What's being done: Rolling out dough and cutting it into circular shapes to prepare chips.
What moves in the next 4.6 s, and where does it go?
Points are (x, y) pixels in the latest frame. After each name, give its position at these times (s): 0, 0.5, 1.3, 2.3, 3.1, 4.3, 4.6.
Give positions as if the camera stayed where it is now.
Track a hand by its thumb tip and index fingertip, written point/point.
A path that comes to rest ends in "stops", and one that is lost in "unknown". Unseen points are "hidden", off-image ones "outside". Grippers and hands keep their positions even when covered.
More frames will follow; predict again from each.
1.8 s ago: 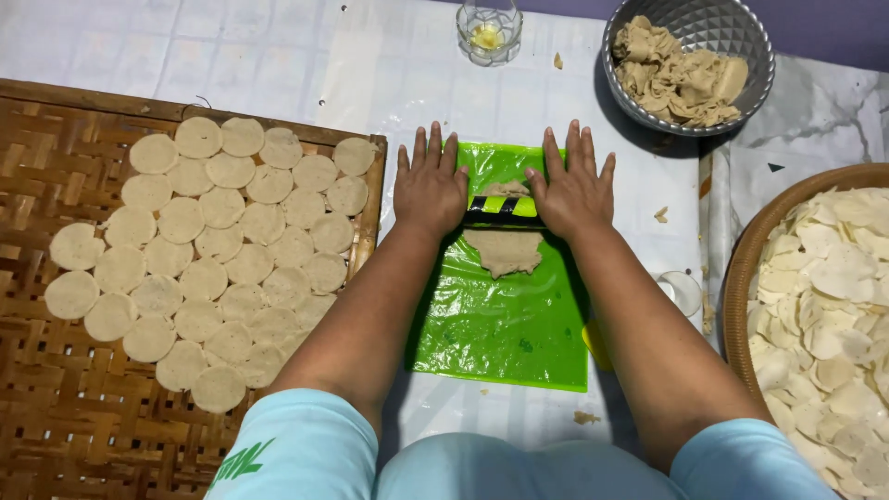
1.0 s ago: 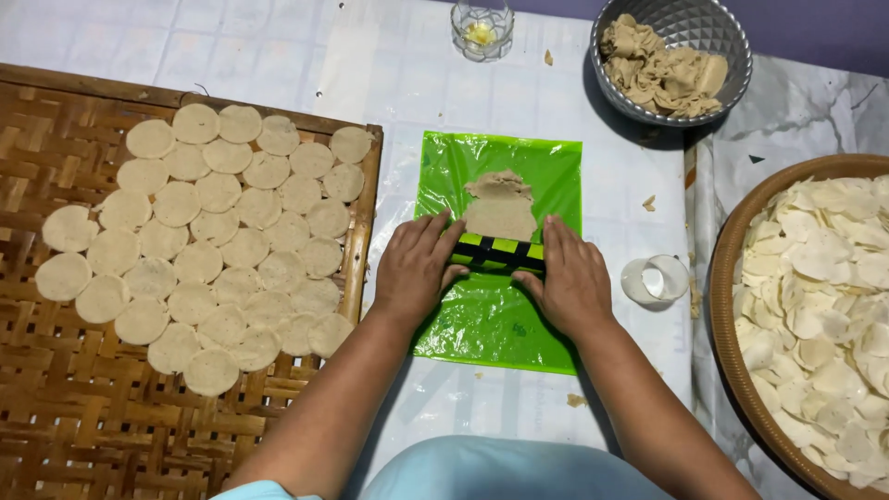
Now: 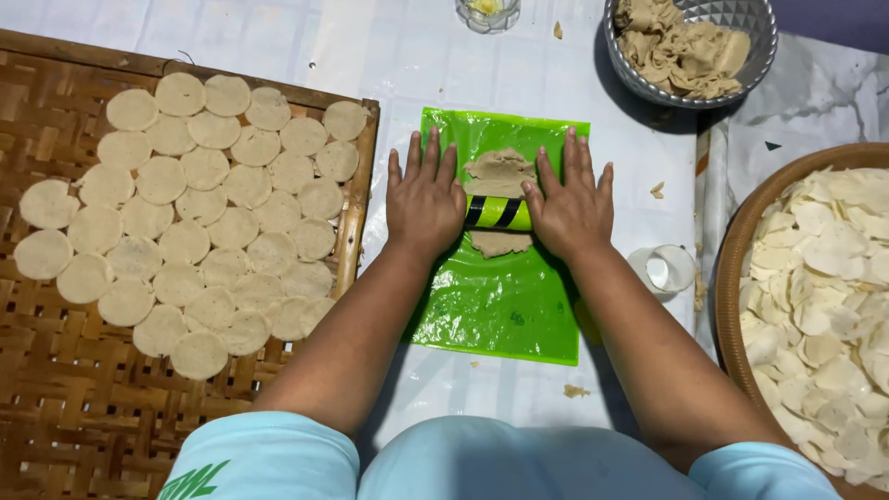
green and black striped rolling pin: (497, 212) (501, 251) (492, 194) (500, 236) (503, 265) (506, 304) (499, 279)
sheet of beige dough: (499, 192) (499, 192) (495, 180) (498, 222) stops
left hand: (456, 181)/(452, 149) (454, 272)/(450, 229) (457, 146)/(441, 110) (474, 257)/(455, 208) (460, 242)/(454, 204) (452, 312)/(452, 271) (468, 258)/(447, 221)
right hand: (527, 180)/(542, 154) (524, 271)/(547, 224) (520, 141)/(536, 107) (533, 252)/(544, 213) (543, 234)/(559, 200) (549, 324)/(561, 288) (534, 266)/(561, 240)

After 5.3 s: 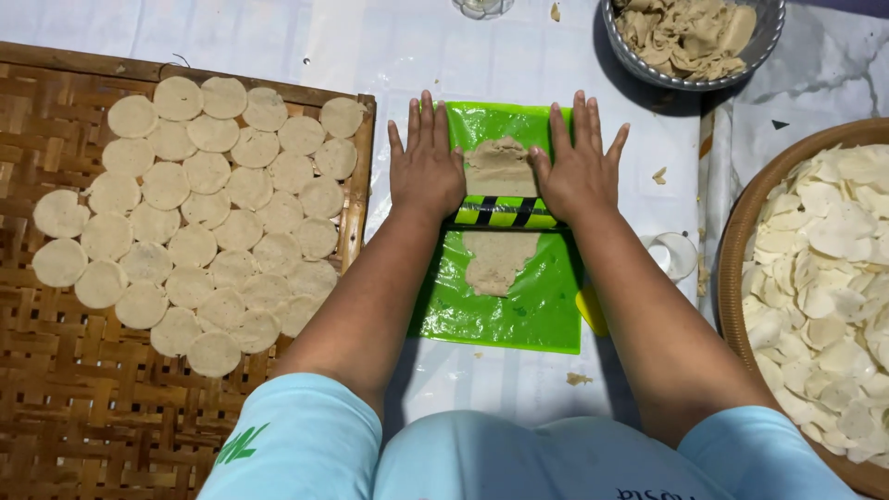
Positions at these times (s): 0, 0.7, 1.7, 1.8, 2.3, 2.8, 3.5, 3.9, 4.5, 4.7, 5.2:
green and black striped rolling pin: (501, 212) (505, 278) (502, 243) (502, 231) (498, 145) (497, 156) (496, 201) (500, 213) (503, 262) (503, 263) (504, 284)
left hand: (455, 149)/(435, 104) (460, 288)/(458, 248) (452, 247)/(442, 209) (466, 231)/(442, 187) (459, 80)/(448, 46) (462, 97)/(443, 61) (471, 218)/(451, 186) (469, 146)/(441, 109) (467, 252)/(459, 210) (469, 262)/(457, 223) (472, 238)/(450, 199)
right hand: (533, 144)/(557, 106) (543, 280)/(555, 235) (528, 263)/(557, 224) (525, 236)/(563, 199) (525, 83)/(551, 47) (522, 97)/(551, 58) (523, 215)/(542, 185) (534, 143)/(551, 114) (536, 257)/(548, 217) (535, 264)/(549, 225) (532, 246)/(542, 212)

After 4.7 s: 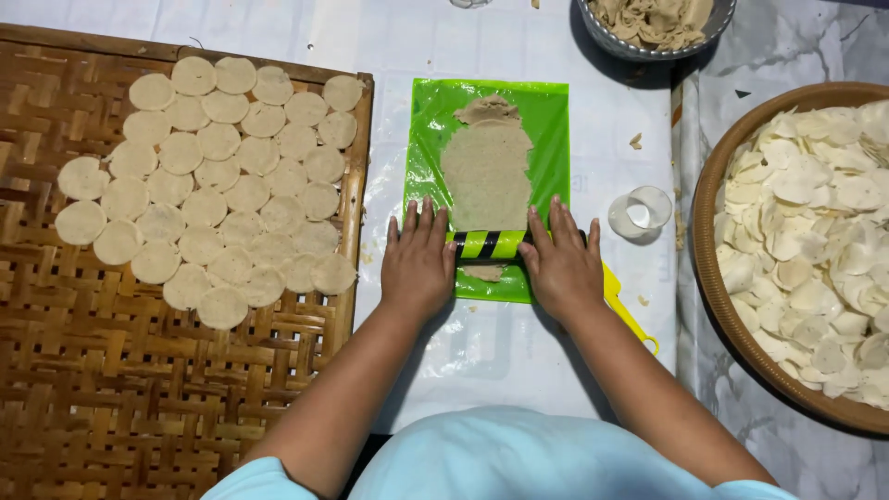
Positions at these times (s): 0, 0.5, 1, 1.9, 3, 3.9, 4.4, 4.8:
green and black striped rolling pin: (489, 246) (491, 265) (491, 326) (481, 161) (476, 114) (473, 102) (477, 95) (474, 119)
left hand: (456, 244)/(444, 209) (458, 222)/(437, 188) (441, 330)/(433, 295) (454, 127)/(441, 98) (455, 126)/(440, 87) (442, 80)/(437, 55) (438, 47)/(434, 25) (442, 115)/(433, 77)
right hand: (518, 245)/(531, 210) (514, 228)/(523, 198) (543, 341)/(547, 305) (504, 138)/(535, 111) (504, 141)/(508, 89) (500, 76)/(524, 59) (499, 39)/(518, 22) (495, 110)/(524, 77)

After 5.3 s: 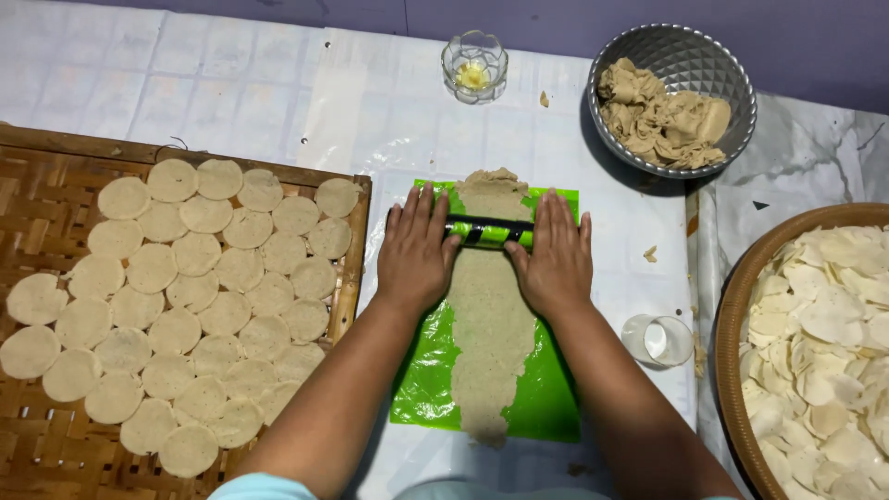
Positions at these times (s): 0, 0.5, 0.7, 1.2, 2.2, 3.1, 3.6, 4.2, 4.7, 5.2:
green and black striped rolling pin: (488, 233) (487, 213) (488, 237) (488, 204) (484, 201) (486, 222) (492, 204) (461, 150) (509, 349) (510, 335)
small scrap of dough: hidden hidden hidden hidden (502, 138) (541, 407) (545, 421) stops
clear plastic round cutter: (657, 340) (657, 340) (657, 340) (657, 340) (657, 340) (657, 340) (650, 350) (665, 299) stops
yellow plastic spatula: (598, 415) (598, 415) (598, 415) (598, 415) (598, 415) (598, 415) (598, 415) (594, 404) (625, 418) (658, 434)
left hand: (460, 237)/(445, 194) (460, 185)/(445, 154) (454, 240)/(446, 199) (457, 164)/(443, 138) (444, 157)/(432, 122) (445, 246)/(439, 208) (451, 241)/(436, 212) (449, 207)/(420, 192) (467, 372)/(478, 326) (485, 311)/(477, 278)
right hand: (506, 240)/(543, 200) (509, 188)/(537, 152) (504, 243)/(538, 202) (511, 167)/(532, 144) (537, 128)/(523, 126) (529, 387)/(547, 372) (624, 379)/(660, 361) (583, 435)/(596, 410) (576, 356)/(590, 339) (566, 304)/(573, 275)

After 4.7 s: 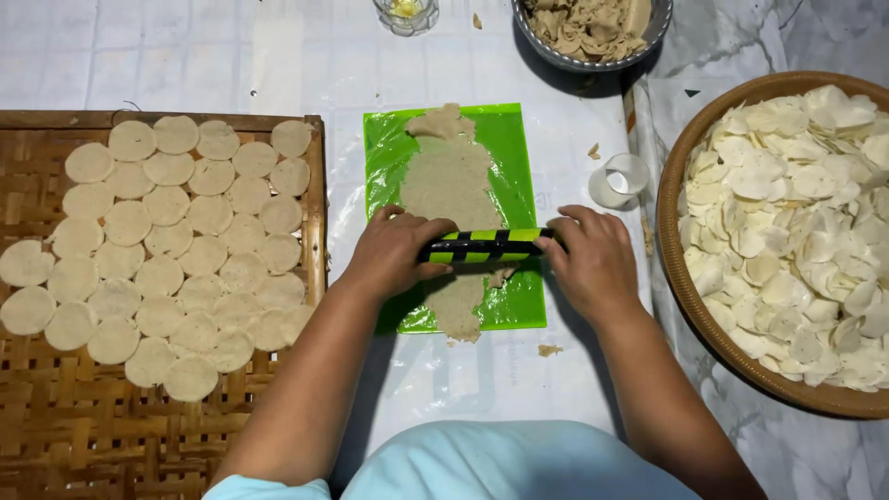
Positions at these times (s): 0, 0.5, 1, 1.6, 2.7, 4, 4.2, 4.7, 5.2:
green and black striped rolling pin: (479, 246) (483, 240) (482, 238) (486, 275) (471, 249) (487, 314) (491, 331) (485, 323) (485, 304)
yellow plastic spatula: (601, 307) (628, 316) stops
left hand: (444, 272)/(449, 229) (454, 215)/(445, 191) (447, 207)/(437, 179) (458, 277)/(451, 234) (424, 201)/(409, 166) (452, 293)/(436, 257) (460, 334)/(445, 291) (453, 314)/(435, 272) (442, 321)/(437, 284)
right hand: (540, 242)/(553, 227) (531, 203)/(536, 179) (525, 207)/(541, 179) (534, 296)/(529, 250) (509, 205)/(517, 172) (519, 280)/(532, 244) (522, 322)/(541, 279) (515, 308)/(528, 264) (535, 323)/(535, 292)

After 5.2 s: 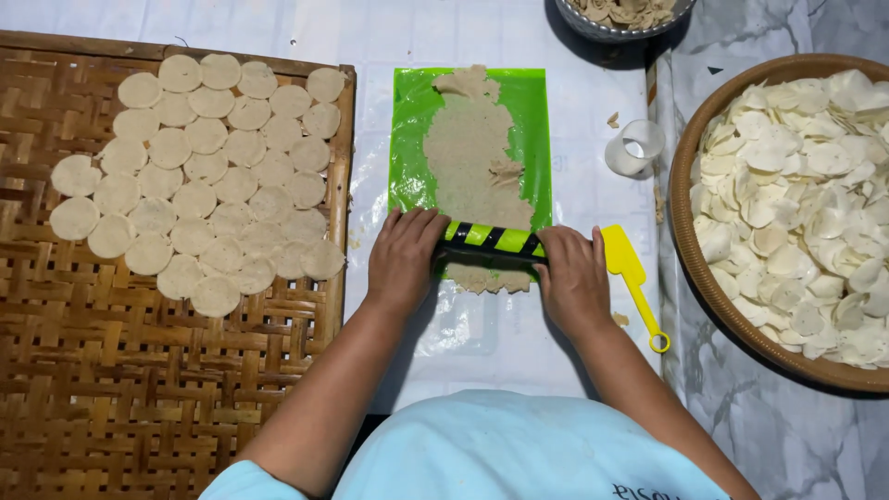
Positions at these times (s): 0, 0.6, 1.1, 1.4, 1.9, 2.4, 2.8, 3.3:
green and black striped rolling pin: (490, 242) (480, 179) (476, 211) (483, 210) (479, 226) (484, 237) (488, 259) (486, 256)
left hand: (448, 254)/(447, 217) (450, 125)/(437, 99) (445, 196)/(438, 165) (448, 178)/(435, 168) (437, 190)/(428, 159) (444, 209)/(433, 179) (448, 250)/(436, 212) (448, 254)/(436, 214)
right hand: (536, 266)/(538, 235) (505, 128)/(525, 99) (504, 200)/(526, 165) (519, 180)/(538, 155) (512, 187)/(521, 163) (516, 215)/(533, 183) (515, 263)/(534, 221) (513, 266)/(533, 221)

